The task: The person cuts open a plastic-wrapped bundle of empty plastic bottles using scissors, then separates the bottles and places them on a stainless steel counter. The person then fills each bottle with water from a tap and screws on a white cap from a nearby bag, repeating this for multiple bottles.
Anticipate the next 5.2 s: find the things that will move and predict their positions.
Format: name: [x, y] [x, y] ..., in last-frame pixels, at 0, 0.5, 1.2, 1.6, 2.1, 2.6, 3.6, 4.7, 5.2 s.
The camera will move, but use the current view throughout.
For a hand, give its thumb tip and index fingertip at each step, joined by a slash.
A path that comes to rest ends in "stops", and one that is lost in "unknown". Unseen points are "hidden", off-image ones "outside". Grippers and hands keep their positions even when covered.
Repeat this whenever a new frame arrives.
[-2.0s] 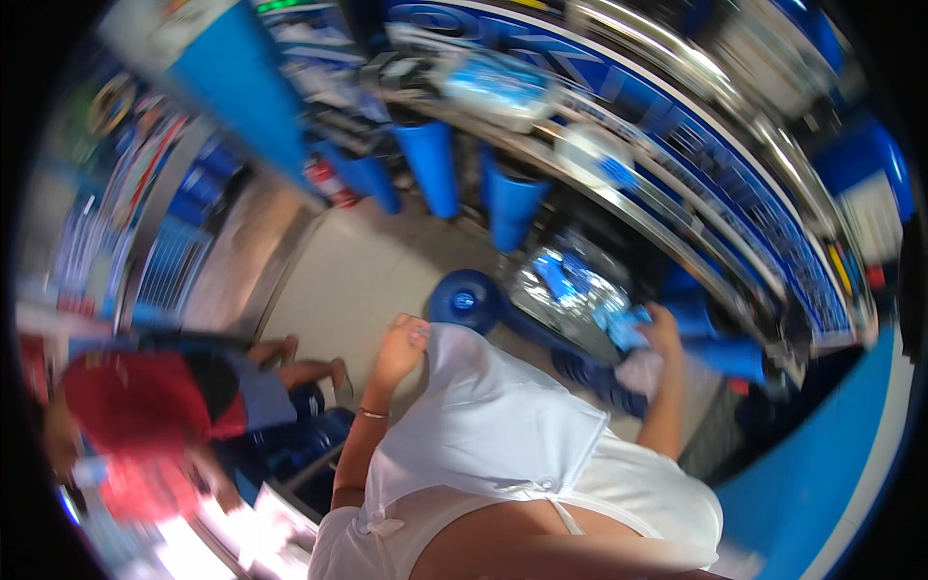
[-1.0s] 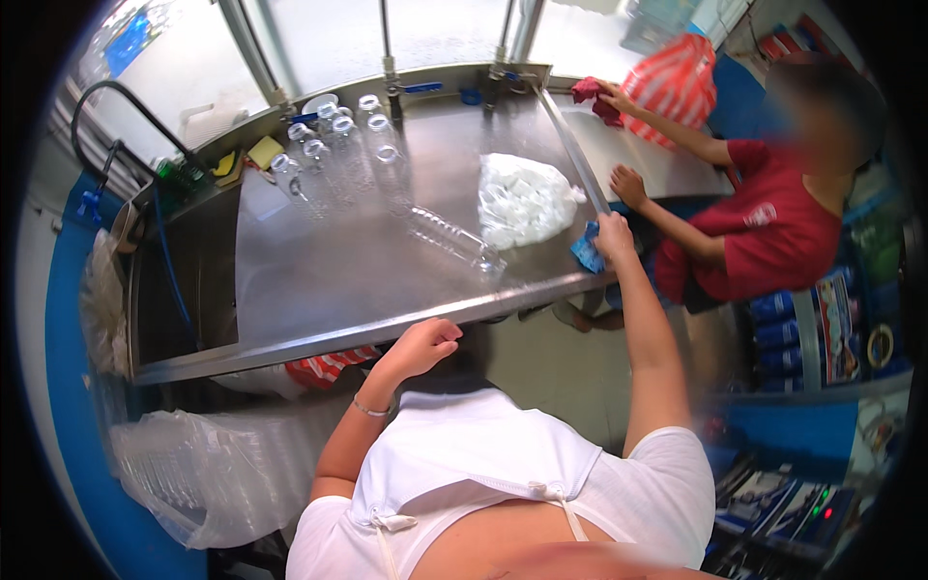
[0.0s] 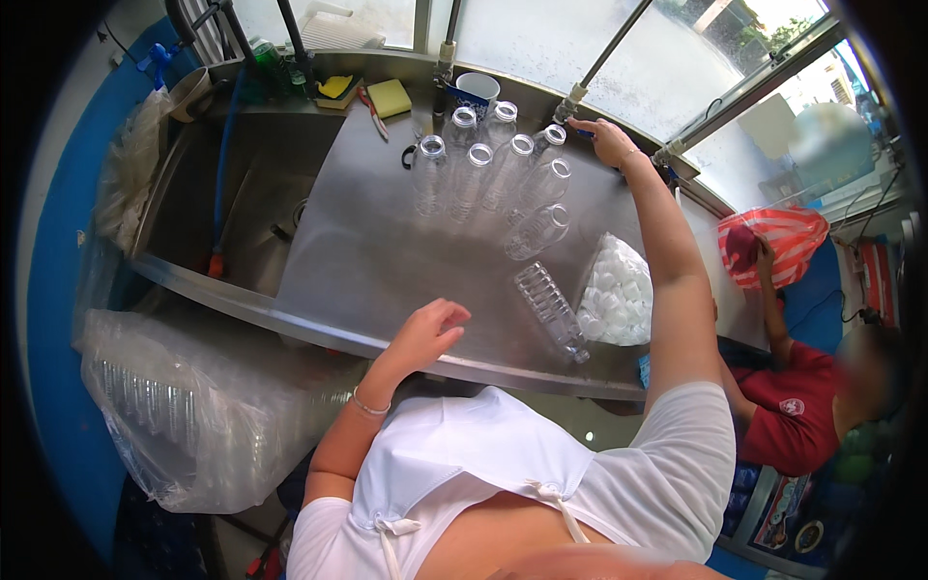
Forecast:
bag of white caps: [616, 294] [616, 294] [616, 294] [616, 294] [616, 294] [616, 294] [616, 294] [581, 317] [547, 328]
clear plastic bottle: [536, 232] [555, 220] [543, 208] [544, 209] [542, 241] [530, 252] [548, 203] stops
clear plastic bottle: [550, 310] [550, 310] [564, 325] [521, 328] [392, 240] [393, 235] [390, 240] [390, 240] [420, 280]
left hand: [461, 330]/[465, 312] [547, 246]/[534, 206] [545, 293]/[556, 268] [484, 332]/[505, 298] [409, 264]/[380, 227] [412, 262]/[377, 221] [411, 315]/[410, 291] [405, 268]/[359, 242] [436, 302]/[408, 270]
right hand: [601, 140]/[569, 120] [602, 140]/[571, 123] [545, 201]/[570, 185] [547, 198]/[573, 182] [555, 209]/[533, 220] [569, 202]/[568, 201] [671, 183]/[673, 167] [595, 280]/[612, 265] [664, 195]/[669, 188]

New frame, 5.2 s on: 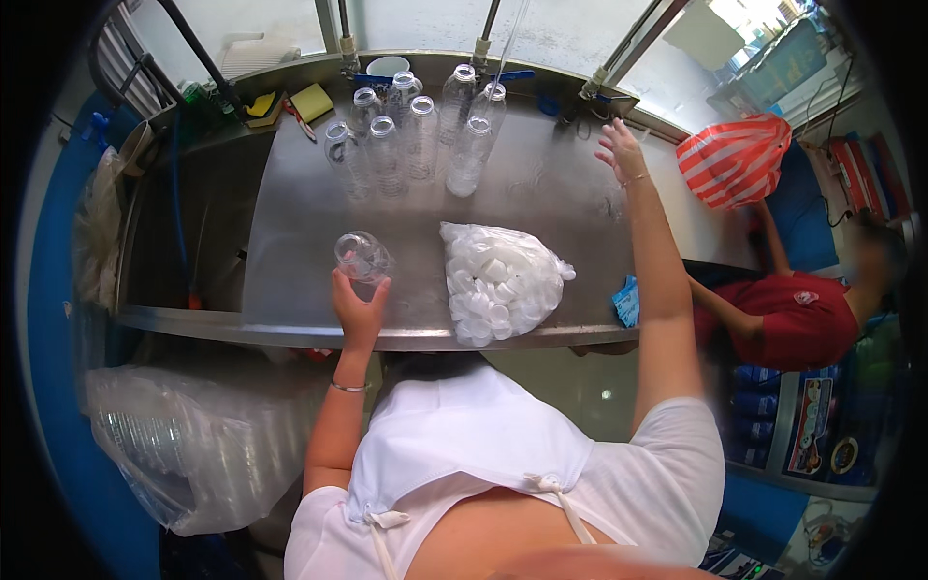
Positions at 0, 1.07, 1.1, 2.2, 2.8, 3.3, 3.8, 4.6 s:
bag of white caps: [500, 281] [500, 281] [500, 281] [459, 281] [448, 288] stops
clear plastic bottle: [362, 261] [382, 277] [387, 272] [578, 186] [475, 230] [467, 232] [567, 185] [616, 161]
left hand: [386, 280]/[352, 255] [400, 302]/[369, 271] [406, 300]/[375, 267] [464, 303]/[445, 262] [474, 251]/[470, 203] [458, 252]/[461, 205] [508, 262]/[499, 199] [365, 304]/[366, 288]
right hand: [601, 126]/[608, 120] [613, 113]/[621, 107] [605, 121]/[612, 111] [594, 181]/[604, 154] [527, 234]/[525, 226] [524, 226]/[497, 238] [571, 182]/[606, 163] [608, 157]/[636, 149]

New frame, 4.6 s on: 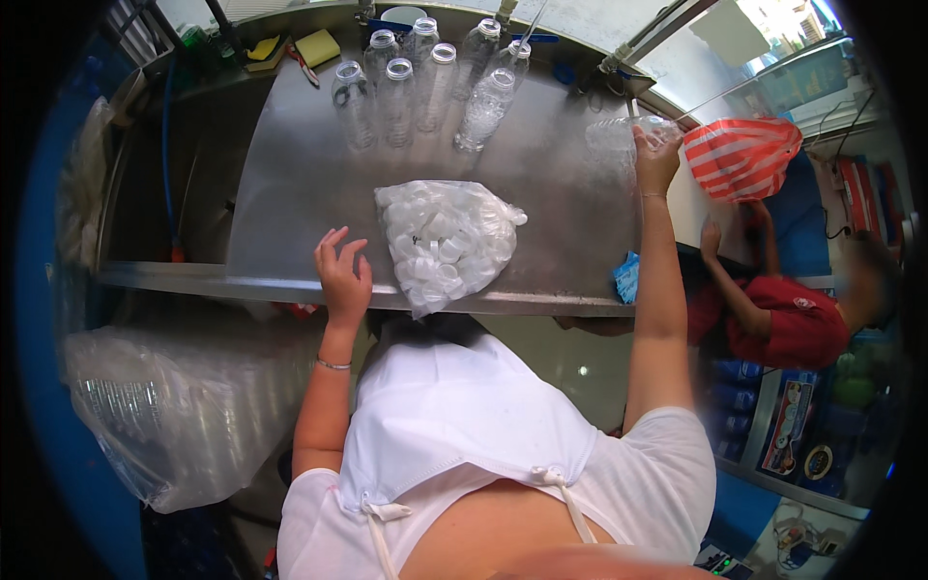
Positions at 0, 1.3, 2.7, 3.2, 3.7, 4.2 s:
clear plastic bottle: [484, 112] [489, 97] [462, 97] [486, 95] [497, 84] [510, 79]
clear plastic bottle: [631, 136] [615, 155] stops
clear plastic bottle: [510, 64] [510, 64] [510, 64] [510, 64] [529, 83] [538, 110]
left hand: [359, 258]/[361, 241] [496, 132]/[464, 96] [475, 136]/[443, 100] [488, 136]/[460, 98] [496, 129]/[466, 88] [512, 117]/[483, 73]
right hand: [622, 131]/[650, 128] [615, 138]/[650, 140] [469, 115]/[466, 106] [511, 108]/[522, 99] [503, 82]/[528, 59] [526, 109]/[562, 92]

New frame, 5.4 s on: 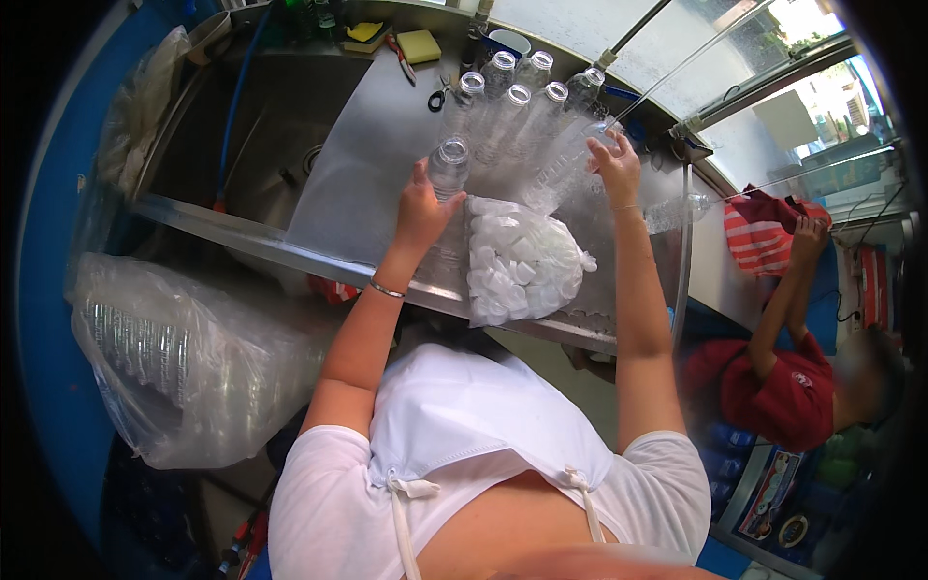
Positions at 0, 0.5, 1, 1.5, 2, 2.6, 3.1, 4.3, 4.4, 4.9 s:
clear plastic bottle: [448, 170] [446, 170] [450, 172] [599, 142] [610, 133] [577, 181] [572, 241] [601, 337] [591, 334] [607, 310]
clear plastic bottle: [571, 165] [622, 170] [573, 160] [613, 161] [601, 159] [579, 154] stops
white bottle cap: hidden hidden hidden hidden hidden [597, 146] [596, 170] [640, 259] stops
left hand: [463, 194]/[429, 158] [464, 194]/[432, 158] [468, 194]/[435, 162] [563, 178]/[549, 132] [573, 171]/[556, 126] [540, 220]/[526, 172] [525, 277]/[555, 254] [503, 301]/[564, 337] [517, 310]/[562, 328] [561, 324]/[557, 283]
right hand: [584, 142]/[594, 139] [611, 157]/[565, 164] [572, 149]/[608, 129] [598, 154]/[638, 138] [571, 151]/[609, 134] [608, 147]/[598, 123] [616, 185]/[593, 157] [638, 249]/[609, 231] [623, 235]/[605, 229] [621, 228]/[623, 240]

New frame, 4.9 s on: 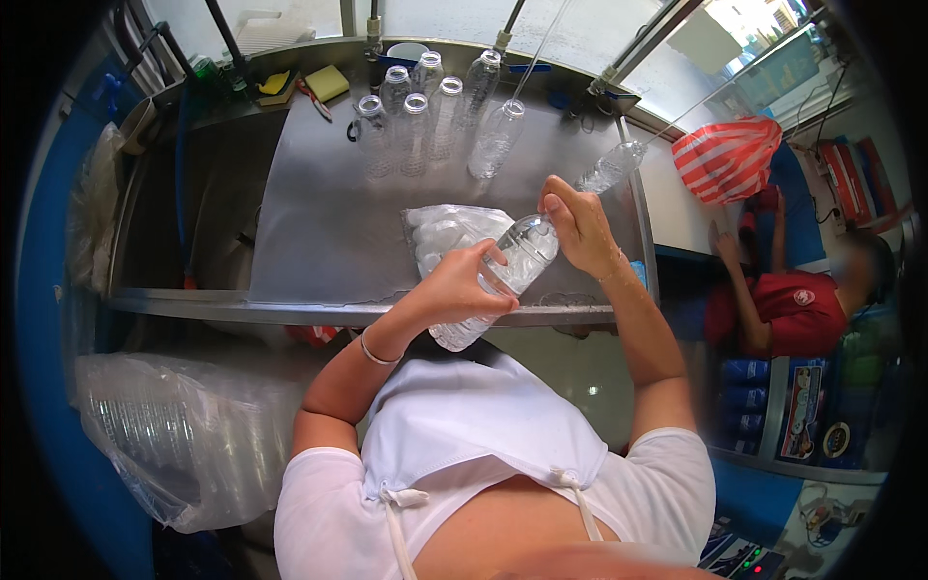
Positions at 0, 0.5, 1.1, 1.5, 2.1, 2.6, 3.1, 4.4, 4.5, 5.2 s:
bag of white caps: [451, 244] [451, 244] [474, 258] stops
clear plastic bottle: [499, 278] [641, 202] [720, 210] stops
white bottle cap: [552, 220] [615, 191] [681, 161] [681, 161] [681, 161] hidden hidden hidden hidden hidden
left hand: [515, 307]/[503, 269] [480, 278]/[480, 246] [431, 280]/[423, 251] [439, 249]/[433, 219] [503, 175]/[485, 132] stops
right hand: [543, 197]/[552, 208] [668, 174]/[678, 183] [612, 184]/[618, 171] [471, 282]/[471, 262] [535, 192]/[533, 189] [549, 65]/[553, 73] [551, 69]/[551, 70] [542, 61]/[554, 74] [541, 62]/[554, 74] [552, 72]/[557, 68]

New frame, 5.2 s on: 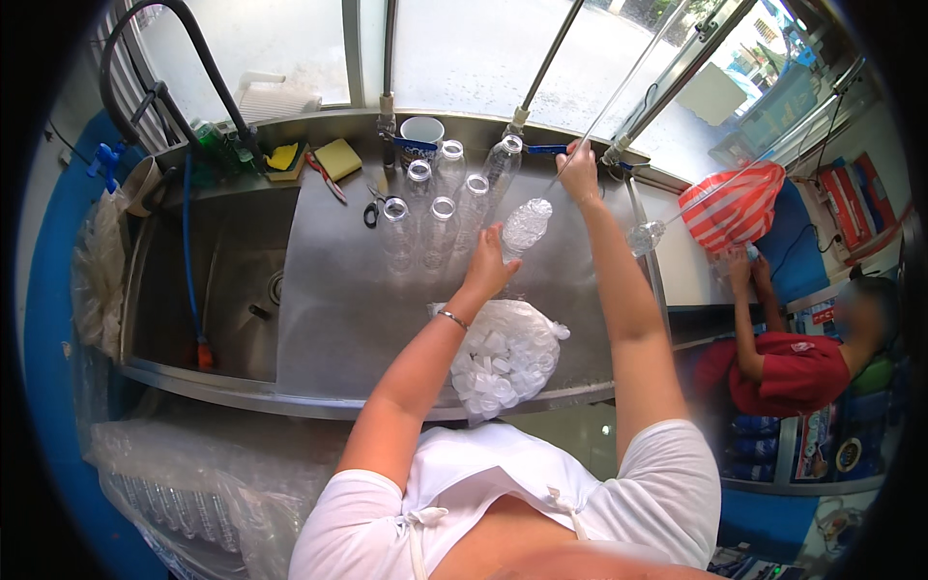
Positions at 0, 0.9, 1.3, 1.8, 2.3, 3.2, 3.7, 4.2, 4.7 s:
clear plastic bottle: [523, 229] [500, 228] [528, 219] [511, 242] [390, 269] [391, 267] [390, 269] [389, 268] [444, 299]
clear plastic bottle: [438, 235] [438, 235] [438, 235] [438, 235] [459, 246] [521, 213] [546, 232] [518, 242] [512, 231]
white bottle cap: hidden hidden [587, 199] [537, 212] [392, 235] [398, 239] [398, 241] [396, 243] [469, 258]
left hand: [519, 261]/[498, 220] [499, 271]/[470, 223] [519, 261]/[497, 213] [507, 283]/[483, 233] [416, 289]/[375, 263] [413, 283]/[376, 259] [413, 285]/[376, 259] [417, 283]/[379, 259] [454, 337]/[425, 295]
right hand: [568, 147]/[573, 142] [535, 223]/[516, 212] [583, 206]/[588, 187] [518, 226]/[533, 193] [449, 243]/[481, 204] [513, 221]/[542, 191] [529, 226]/[504, 245] [519, 230]/[546, 206] [486, 262]/[490, 225]

